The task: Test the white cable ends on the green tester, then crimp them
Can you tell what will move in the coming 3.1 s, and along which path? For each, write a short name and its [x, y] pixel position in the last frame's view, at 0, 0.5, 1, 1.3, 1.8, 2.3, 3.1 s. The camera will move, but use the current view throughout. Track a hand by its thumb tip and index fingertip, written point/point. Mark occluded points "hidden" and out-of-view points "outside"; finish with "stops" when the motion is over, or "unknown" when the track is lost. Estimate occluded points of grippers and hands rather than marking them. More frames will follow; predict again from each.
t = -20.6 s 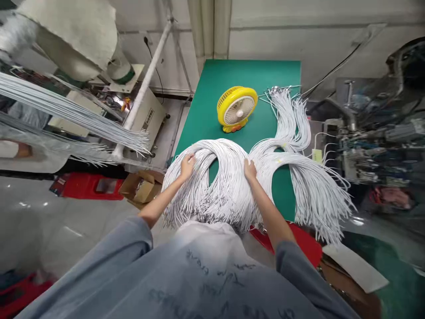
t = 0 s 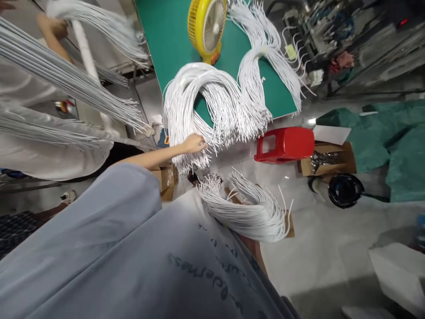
white cable bundle with yellow tape: hidden [227, 179] [201, 93] [201, 87] [201, 94] [200, 87] [194, 66]

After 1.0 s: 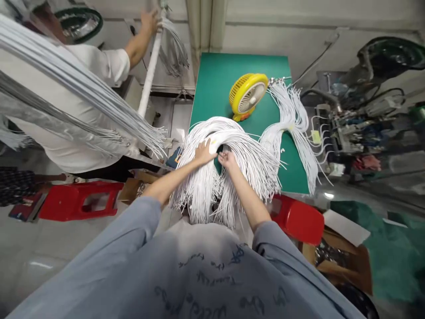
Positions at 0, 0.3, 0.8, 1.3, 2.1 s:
white cable bundle with yellow tape: [216, 144] [220, 138] [217, 143] [219, 137] [220, 122]
left hand: [215, 152]/[209, 137] [217, 157]/[212, 144] [211, 160]/[208, 147] [216, 146]/[212, 130] [214, 127]/[219, 111]
right hand: [222, 139]/[218, 144] [228, 147]/[227, 132] [223, 144]/[219, 137] [227, 144]/[223, 127] [225, 126]/[220, 111]

